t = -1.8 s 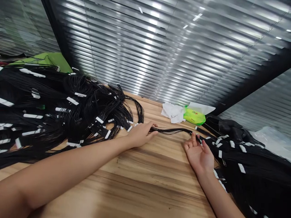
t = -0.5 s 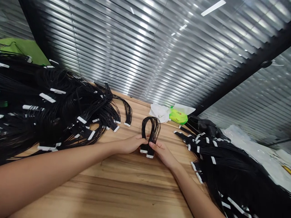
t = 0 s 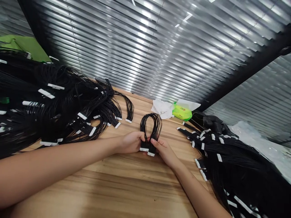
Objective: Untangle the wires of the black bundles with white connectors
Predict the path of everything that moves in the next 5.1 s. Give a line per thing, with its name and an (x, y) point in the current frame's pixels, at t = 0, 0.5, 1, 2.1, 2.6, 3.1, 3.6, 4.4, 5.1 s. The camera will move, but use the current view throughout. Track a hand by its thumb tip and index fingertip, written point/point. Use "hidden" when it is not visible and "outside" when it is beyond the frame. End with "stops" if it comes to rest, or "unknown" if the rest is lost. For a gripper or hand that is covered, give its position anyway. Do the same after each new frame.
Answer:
black wire bundle with white connectors: (151, 131) (152, 132) (143, 124) (145, 122) (156, 122) (160, 120) (167, 118) (167, 120) (162, 120)
left hand: (145, 140)/(150, 141) (146, 147)/(150, 146) (143, 136)/(153, 126) (146, 135)/(156, 124) (150, 126)/(151, 128) (153, 132)/(152, 133) (139, 118)/(139, 122) (146, 128)/(149, 125) (152, 132)/(151, 136)
right hand: (151, 139)/(144, 140) (150, 139)/(146, 143) (149, 141)/(148, 137) (147, 141)/(146, 145) (158, 138)/(154, 143) (160, 138)/(155, 140) (165, 136)/(161, 138) (164, 138)/(161, 141) (160, 138)/(157, 143)

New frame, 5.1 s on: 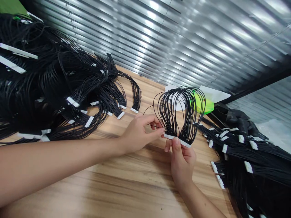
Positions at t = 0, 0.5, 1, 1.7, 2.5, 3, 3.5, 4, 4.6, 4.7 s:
black wire bundle with white connectors: (181, 114) (186, 114) (193, 113) (192, 114) (183, 114) (189, 114) (188, 113) (162, 120) (159, 120) (157, 121)
left hand: (165, 129)/(162, 133) (146, 106)/(146, 111) (152, 109)/(152, 112) (140, 115)/(147, 106) (166, 130)/(162, 133) (144, 108)/(146, 111) (144, 100)/(143, 111) (152, 113)/(157, 108) (161, 126)/(165, 125) (163, 132)/(166, 127)
right hand: (175, 138)/(168, 142) (180, 135)/(172, 137) (181, 140)/(176, 143) (182, 141)/(177, 143) (175, 140)/(170, 143) (181, 138)/(176, 142) (178, 141)/(174, 142) (173, 145)/(164, 147) (171, 145)/(162, 150) (172, 146)/(162, 150)

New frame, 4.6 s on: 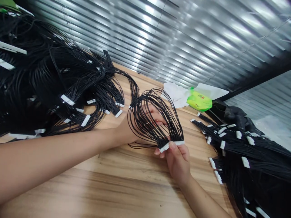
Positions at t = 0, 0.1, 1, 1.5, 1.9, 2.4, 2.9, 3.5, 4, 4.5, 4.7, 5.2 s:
black wire bundle with white connectors: (157, 118) (156, 119) (176, 111) (177, 112) (175, 113) (176, 113) (173, 115) (168, 116) (176, 112) (180, 113) (179, 112) (175, 112)
left hand: (160, 124)/(163, 123) (162, 129)/(164, 125) (161, 120)/(162, 112) (164, 130)/(164, 129) (164, 128)/(165, 127) (164, 129)/(165, 130) (162, 129)/(169, 132) (163, 130)/(163, 130) (167, 155)/(151, 144) (159, 122)/(159, 123) (159, 123)/(157, 124) (160, 121)/(160, 122)
right hand: (170, 142)/(160, 148) (170, 143)/(160, 148) (181, 135)/(174, 136) (181, 134)/(175, 137) (179, 134)/(173, 138) (180, 134)/(174, 140) (181, 133)/(174, 139) (175, 132)/(170, 140) (183, 130)/(178, 137) (186, 132)/(180, 138) (185, 134)/(179, 136) (179, 137)/(174, 136)

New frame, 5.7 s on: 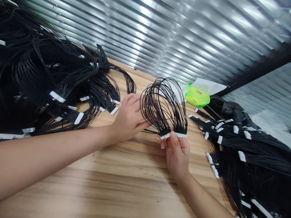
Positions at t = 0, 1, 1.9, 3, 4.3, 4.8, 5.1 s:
black wire bundle with white connectors: (165, 107) (155, 110) (157, 114) (165, 108) (176, 109) (177, 107) (178, 106)
left hand: (155, 118)/(155, 115) (155, 127)/(159, 121) (167, 132)/(166, 143) (155, 121)/(158, 120) (157, 124)/(164, 126) (160, 128)/(162, 126) (157, 119)/(157, 122)
right hand: (172, 132)/(166, 132) (166, 134)/(159, 138) (171, 136)/(164, 138) (176, 133)/(170, 131) (183, 127)/(177, 131) (181, 130)/(176, 130) (181, 131)/(176, 130)

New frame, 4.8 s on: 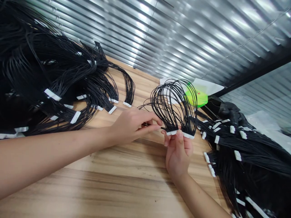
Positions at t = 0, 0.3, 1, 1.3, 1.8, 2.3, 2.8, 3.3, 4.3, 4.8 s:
black wire bundle with white connectors: (175, 107) (177, 106) (175, 109) (177, 110) (176, 109) (174, 109) (159, 109) (150, 114) stops
left hand: (159, 128)/(160, 125) (155, 119)/(156, 121) (158, 125)/(161, 125) (156, 170)/(160, 177) (153, 120)/(157, 119) (153, 118)/(145, 124) (152, 116)/(154, 113) (159, 127)/(160, 127) (156, 136)/(161, 130) (157, 135)/(163, 132)
right hand: (180, 130)/(174, 130) (179, 131)/(174, 130) (182, 127)/(175, 131) (184, 125)/(176, 131) (184, 128)/(178, 131) (180, 133)/(175, 132) (168, 135)/(162, 135) (163, 136)/(156, 136) (162, 138)/(157, 144) (163, 138)/(156, 144)

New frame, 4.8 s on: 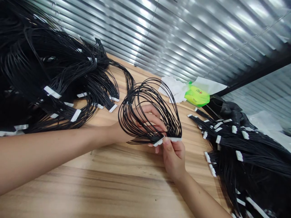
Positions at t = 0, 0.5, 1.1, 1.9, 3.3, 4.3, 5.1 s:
black wire bundle with white connectors: (151, 111) (162, 106) (176, 105) (168, 107) (168, 108) (160, 109) (168, 110)
right hand: (164, 138)/(157, 143) (173, 130)/(167, 133) (181, 126)/(176, 128) (176, 127)/(171, 128) (175, 124)/(170, 130) (166, 132)/(162, 139) (177, 128)/(172, 127)

